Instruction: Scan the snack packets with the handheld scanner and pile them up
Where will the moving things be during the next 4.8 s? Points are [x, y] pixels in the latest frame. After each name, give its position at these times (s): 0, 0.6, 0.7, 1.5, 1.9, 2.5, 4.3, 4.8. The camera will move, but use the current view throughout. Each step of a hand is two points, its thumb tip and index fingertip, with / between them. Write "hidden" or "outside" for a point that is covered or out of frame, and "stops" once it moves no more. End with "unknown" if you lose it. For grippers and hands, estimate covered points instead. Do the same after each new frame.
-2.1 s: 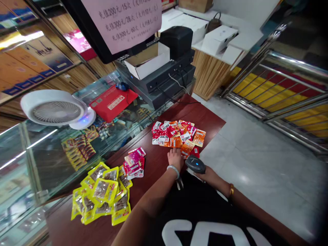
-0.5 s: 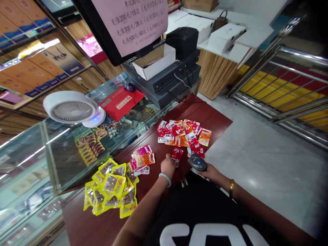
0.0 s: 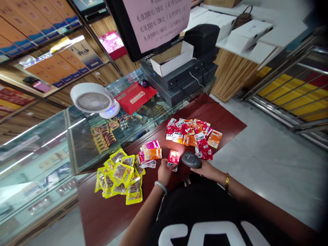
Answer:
handheld barcode scanner: [192, 161] [206, 166] [212, 168] [206, 160] [193, 160] [206, 168] [213, 165] [188, 161]
red snack packet: [174, 159] [150, 171] [150, 171] [150, 171] [150, 171] hidden hidden hidden
red snack packet: [201, 141] [201, 141] [202, 140] [191, 142] [174, 154] [155, 167] [155, 167] hidden
orange snack packet: hidden hidden hidden [191, 143] [191, 143] [191, 142] [155, 150] [155, 150]
red snack packet: [205, 152] [205, 152] [205, 152] [205, 152] [205, 152] [205, 152] [197, 153] [164, 159]
left hand: [174, 164]/[169, 162] [194, 155]/[192, 152] [201, 150]/[199, 145] [188, 148]/[184, 142] [172, 158]/[168, 153] [189, 148]/[186, 138] [192, 158]/[190, 151] [160, 165]/[156, 160]
right hand: [190, 169]/[188, 163] [204, 174]/[201, 167] [210, 175]/[207, 168] [204, 168]/[201, 163] [192, 169]/[189, 162] [204, 176]/[201, 168] [210, 172]/[207, 166] [189, 170]/[185, 160]

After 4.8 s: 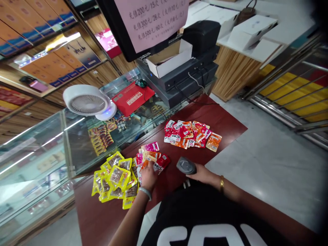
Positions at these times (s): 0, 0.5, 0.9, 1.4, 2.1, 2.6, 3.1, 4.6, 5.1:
handheld barcode scanner: [186, 166] [186, 160] [191, 160] [188, 155] [180, 160] [183, 159] [171, 159] [170, 158] [180, 156]
red snack packet: [172, 136] [172, 136] [170, 133] [173, 138] [159, 173] stops
red snack packet: hidden hidden hidden [173, 129] [173, 129] [168, 138] [153, 160] [156, 157] [147, 158]
left hand: [157, 170]/[154, 163] [173, 139]/[169, 138] [181, 133]/[174, 127] [175, 138]/[170, 132] [157, 149]/[153, 149] [172, 142]/[170, 144] [156, 165]/[154, 169] [156, 166]/[153, 167] [166, 143]/[163, 141]
right hand: [186, 176]/[183, 165] [184, 169]/[182, 162] [189, 168]/[187, 162] [186, 163]/[186, 157] [179, 170]/[176, 160] [182, 168]/[181, 161] [170, 168]/[170, 164] [169, 167]/[168, 163] [178, 164]/[177, 158]

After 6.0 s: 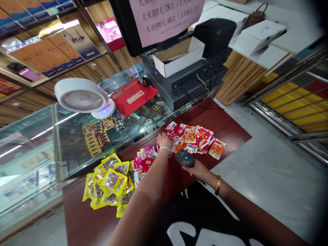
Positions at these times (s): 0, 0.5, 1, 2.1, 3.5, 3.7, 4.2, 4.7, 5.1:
handheld barcode scanner: [185, 159] [183, 158] hidden [185, 171] hidden [190, 161] [189, 156] [176, 163] [183, 159]
red snack packet: [172, 139] [176, 142] [161, 155] [130, 152] stops
red snack packet: hidden hidden hidden hidden [176, 132] [175, 131] [174, 135] [148, 153] [142, 160]
left hand: [175, 139]/[165, 134] [169, 144]/[168, 140] [158, 159]/[158, 150] [172, 155]/[171, 152] [170, 144]/[168, 142] [174, 134]/[173, 135] [172, 136]/[170, 137] [148, 159]/[145, 159] [172, 131]/[164, 132]

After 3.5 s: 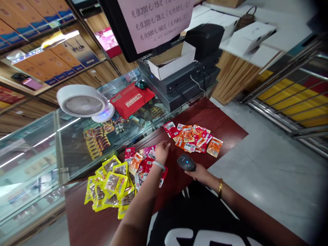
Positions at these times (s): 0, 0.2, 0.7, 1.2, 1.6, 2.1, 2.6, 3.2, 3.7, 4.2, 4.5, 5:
handheld barcode scanner: hidden [188, 160] [187, 155] [174, 162] [182, 158] [183, 156] [174, 160] [197, 163] [197, 163] [182, 165] [175, 173] [184, 168]
red snack packet: [173, 133] [173, 131] [172, 135] [147, 154] [141, 160] [141, 160] hidden hidden hidden hidden hidden hidden
red snack packet: [169, 127] [169, 127] [169, 127] [169, 127] [169, 127] [167, 136] [152, 161] [146, 165] hidden hidden hidden hidden
orange snack packet: hidden hidden hidden hidden hidden hidden [178, 137] [189, 134] [178, 142] [165, 158] [162, 160] [144, 162]
left hand: [168, 144]/[166, 142] [172, 134]/[171, 135] [170, 136]/[169, 137] [148, 160]/[144, 160] [170, 131]/[163, 133] [167, 142]/[162, 139] [152, 167]/[148, 163] [189, 136]/[181, 133] [177, 147]/[178, 145] [168, 169]/[164, 171] [165, 166]/[162, 170] [165, 168]/[169, 167]

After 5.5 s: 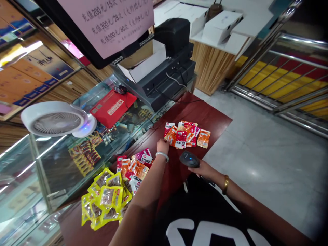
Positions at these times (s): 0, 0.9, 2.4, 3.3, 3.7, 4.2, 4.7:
handheld barcode scanner: [190, 160] [176, 162] [178, 162] [189, 160] [177, 159] [179, 162] [187, 158]
orange snack packet: [171, 137] [157, 161] [138, 164] [138, 164] hidden hidden hidden
red snack packet: [180, 139] [180, 139] [167, 155] [135, 168] [135, 168] hidden hidden
orange snack packet: hidden [170, 137] [170, 137] [172, 138] [165, 149] [144, 155] [144, 155]
left hand: [170, 141]/[167, 141] [152, 159]/[152, 159] [168, 158]/[165, 152] [170, 140]/[167, 139] [160, 150]/[159, 148] [165, 138]/[161, 137] [167, 136]/[165, 136]
right hand: [187, 169]/[188, 167] [175, 172]/[175, 167] [177, 173]/[178, 169] [186, 169]/[187, 167] [176, 169]/[177, 166] [180, 172]/[177, 164] [185, 167]/[184, 161]

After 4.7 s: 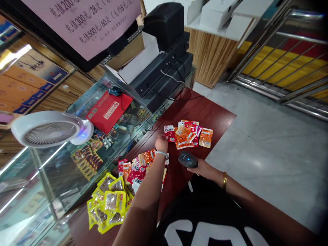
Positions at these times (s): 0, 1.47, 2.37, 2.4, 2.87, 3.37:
handheld barcode scanner: [188, 161] hidden [186, 168] [187, 167] [194, 165] [178, 164]
red snack packet: [169, 133] [153, 157] hidden hidden hidden hidden
orange snack packet: [182, 133] [176, 136] [164, 159] [164, 159] [164, 159] hidden
left hand: [167, 137]/[165, 137] [175, 137]/[175, 135] [162, 145]/[160, 141] [165, 143]/[164, 139] [175, 136]/[170, 132] unknown

